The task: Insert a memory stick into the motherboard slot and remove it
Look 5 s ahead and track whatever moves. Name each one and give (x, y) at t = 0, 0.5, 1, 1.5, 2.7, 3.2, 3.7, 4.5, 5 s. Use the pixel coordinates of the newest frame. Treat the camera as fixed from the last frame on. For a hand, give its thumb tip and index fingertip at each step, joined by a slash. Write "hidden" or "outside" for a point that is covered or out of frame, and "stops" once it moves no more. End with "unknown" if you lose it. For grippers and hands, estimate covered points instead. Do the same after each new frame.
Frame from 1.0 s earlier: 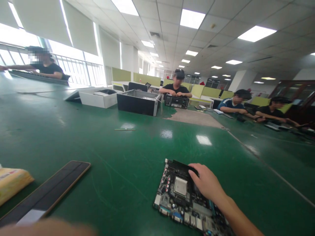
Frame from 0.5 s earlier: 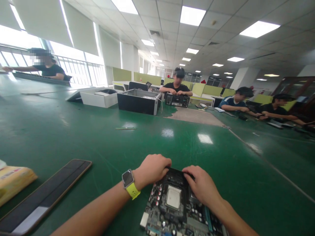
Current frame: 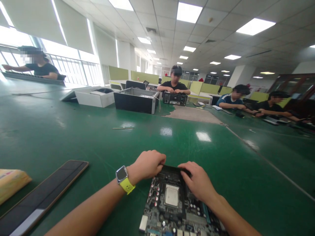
black motherboard: (180, 205) (180, 205) (180, 205) (180, 205) (182, 199) (230, 167) (257, 162) (253, 162) (200, 183)
dark green memory stick: (174, 170) (174, 169) (174, 170) (175, 170) (241, 147) stops
left hand: (159, 166)/(161, 167) (158, 168)/(162, 166) (158, 166)/(159, 168) (158, 168)/(160, 166) (157, 162)/(157, 159) (153, 158)/(153, 156) (153, 157)/(152, 155) (154, 158)/(153, 155) (157, 161)/(158, 153)
right hand: (184, 172)/(178, 170) (184, 173)/(179, 168) (184, 173)/(179, 170) (183, 173)/(179, 168) (137, 232)/(137, 223) (206, 162)/(201, 157) (232, 158)/(234, 154) (222, 162)/(222, 160) (180, 233)/(167, 202)

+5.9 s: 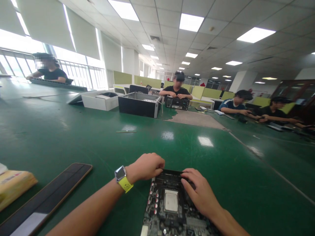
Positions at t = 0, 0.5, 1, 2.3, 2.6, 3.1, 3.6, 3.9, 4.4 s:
black motherboard: (180, 209) (180, 209) (180, 209) (180, 209) (180, 209) (182, 211) (212, 181) (249, 165) (251, 166)
left hand: (159, 170)/(160, 172) (159, 172)/(162, 172) (159, 169)/(160, 170) (158, 173)/(161, 172) (159, 174)/(163, 172) (162, 179)/(166, 171) (166, 160)/(163, 159) (163, 158)/(161, 158) (163, 161)/(161, 160)
right hand: (183, 180)/(179, 179) (183, 183)/(180, 179) (184, 182)/(181, 178) (185, 182)/(182, 179) (177, 201)/(172, 194) outside/(145, 203) (182, 191)/(179, 178) (222, 165)/(222, 165) (227, 162)/(234, 154)

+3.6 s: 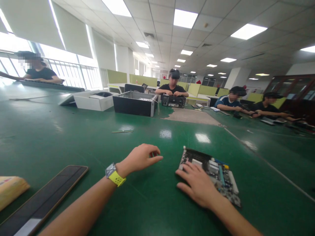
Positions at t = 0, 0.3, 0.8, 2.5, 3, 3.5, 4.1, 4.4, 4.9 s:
black motherboard: (208, 176) (244, 159) (245, 160) hidden (175, 208) stops
dark green memory stick: (199, 155) (199, 155) (199, 155) (168, 169) (168, 171) stops
left hand: (163, 158)/(160, 157) (160, 156)/(158, 157) (160, 159)/(158, 158) (155, 179)/(162, 166) (156, 173)/(159, 172) (156, 171)/(157, 171) (157, 171)/(158, 171) (156, 172)/(157, 171) (155, 173)/(156, 172)
right hand: (180, 187)/(177, 174) (218, 159)/(218, 160) (222, 157)/(229, 148) unknown

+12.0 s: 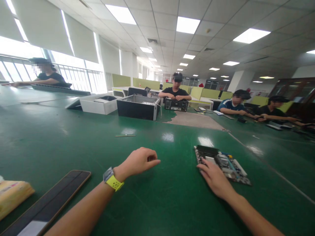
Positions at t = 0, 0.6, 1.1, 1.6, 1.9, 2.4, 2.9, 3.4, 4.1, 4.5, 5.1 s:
black motherboard: (221, 165) (245, 162) (223, 175) (173, 203) (171, 216) stops
dark green memory stick: (208, 151) (208, 151) (208, 151) (169, 176) (170, 178) (168, 177) (168, 178) (167, 179) (166, 179) stops
left hand: (160, 161)/(155, 163) (157, 160)/(153, 162) (159, 166)/(156, 166) (155, 174)/(154, 171) (151, 173)/(152, 173) (150, 172)/(150, 173) (150, 176)/(152, 174) (149, 175)/(151, 175) (147, 178)/(149, 177) stops
right hand: (203, 172)/(198, 167) (225, 166)/(225, 161) unknown

